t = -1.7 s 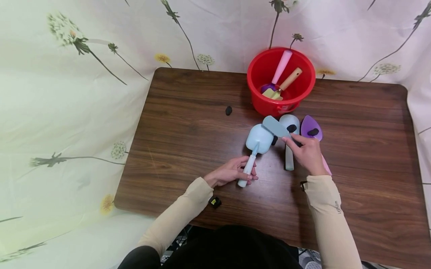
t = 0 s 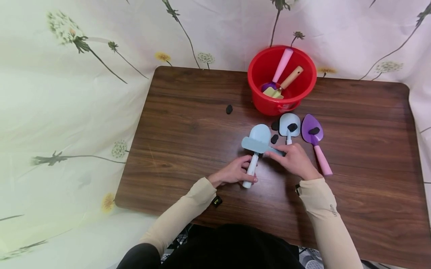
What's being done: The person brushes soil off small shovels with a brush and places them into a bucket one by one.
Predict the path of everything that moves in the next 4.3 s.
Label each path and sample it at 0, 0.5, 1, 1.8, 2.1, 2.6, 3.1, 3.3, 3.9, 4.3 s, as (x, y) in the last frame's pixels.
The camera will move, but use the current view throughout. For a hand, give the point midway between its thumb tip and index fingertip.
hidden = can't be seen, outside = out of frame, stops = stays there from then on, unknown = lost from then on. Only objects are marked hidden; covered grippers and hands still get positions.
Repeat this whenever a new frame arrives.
blue-gray brush: (261, 147) (277, 130) (262, 148) (265, 145) (262, 144) (281, 131) (267, 149) (275, 143) (263, 149) (274, 136)
right hand: (259, 152) (272, 138) (260, 152) (263, 152) (260, 149) (276, 142) (265, 155) (271, 149) (262, 153) (271, 143)

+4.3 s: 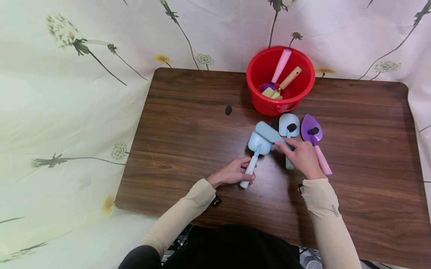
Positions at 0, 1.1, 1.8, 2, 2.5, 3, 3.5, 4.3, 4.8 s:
light blue shovel with white handle: (257, 152) (257, 153) (258, 154) (259, 153) (256, 149) (259, 148) (264, 108) (272, 91) (269, 92)
blue-gray brush: (273, 136) (286, 132) (273, 137) (285, 132) (278, 142) (296, 136) (288, 140) (284, 141) (284, 141)
left hand: (246, 173) (245, 171) (247, 172) (246, 172) (243, 167) (239, 163) (243, 122) (250, 93) (252, 83)
right hand: (270, 144) (280, 141) (270, 146) (279, 141) (274, 149) (290, 143) (285, 149) (281, 149) (281, 150)

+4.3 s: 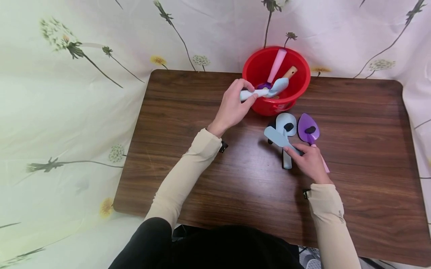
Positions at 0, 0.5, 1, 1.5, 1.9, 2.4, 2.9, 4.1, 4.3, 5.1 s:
light blue shovel with white handle: (286, 134) (286, 134) (286, 134) (286, 134) (286, 134) (290, 136) (286, 138) (252, 151) (248, 150) (243, 152)
blue-gray brush: (281, 140) (281, 140) (291, 137) (311, 134) (312, 136) (310, 137) (309, 138) (293, 139) (281, 140) (262, 149)
small black soil lump: (288, 127) (288, 127) (288, 127) (288, 127) (288, 127) (288, 127) (288, 127) (260, 141) (260, 140) (256, 139)
left hand: (246, 93) (247, 84) (233, 89) (250, 138) (272, 161) (279, 159) (274, 160) (247, 179) (244, 177) (243, 181)
right hand: (278, 149) (278, 149) (287, 145) (304, 144) (305, 147) (304, 148) (303, 147) (289, 147) (278, 148) (259, 155)

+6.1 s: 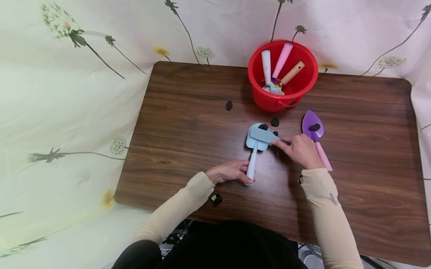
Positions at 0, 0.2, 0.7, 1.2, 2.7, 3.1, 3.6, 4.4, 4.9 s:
blue-gray brush: (269, 137) (271, 134) (266, 141) (267, 135) (277, 127) (268, 139) (276, 128) (273, 139) (276, 132)
small black soil lump: (263, 127) (265, 123) (271, 119) stops

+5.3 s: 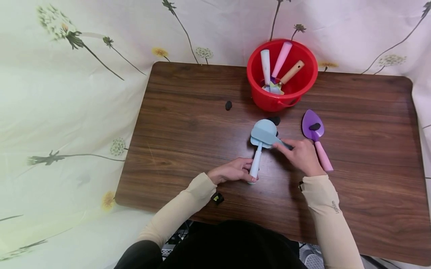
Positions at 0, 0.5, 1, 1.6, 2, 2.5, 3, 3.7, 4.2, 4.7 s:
light blue shovel with white handle: (259, 147) (260, 148) (258, 144) (259, 146) (259, 138) (249, 137) (252, 138) (254, 144) (258, 147) (255, 149)
blue-gray brush: (269, 138) (280, 126) (273, 137) (281, 128) (294, 125) (294, 126) (281, 130) (268, 140) (284, 126) (263, 142)
left hand: (248, 175) (248, 174) (248, 171) (246, 173) (246, 162) (240, 158) (242, 156) (246, 157) (247, 163) (247, 163)
right hand: (268, 144) (275, 136) (271, 144) (279, 135) (290, 133) (289, 135) (277, 139) (266, 147) (280, 134) (261, 147)

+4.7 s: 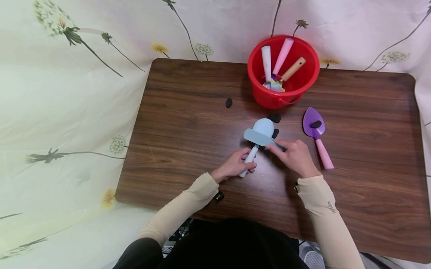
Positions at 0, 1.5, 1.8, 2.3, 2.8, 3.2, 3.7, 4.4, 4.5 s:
blue-gray brush: (263, 140) (280, 125) (268, 140) (284, 126) (266, 141) (277, 126) (266, 141) (282, 125) (277, 131)
right hand: (261, 145) (275, 136) (266, 146) (279, 135) (265, 147) (274, 135) (265, 146) (277, 135) (273, 139)

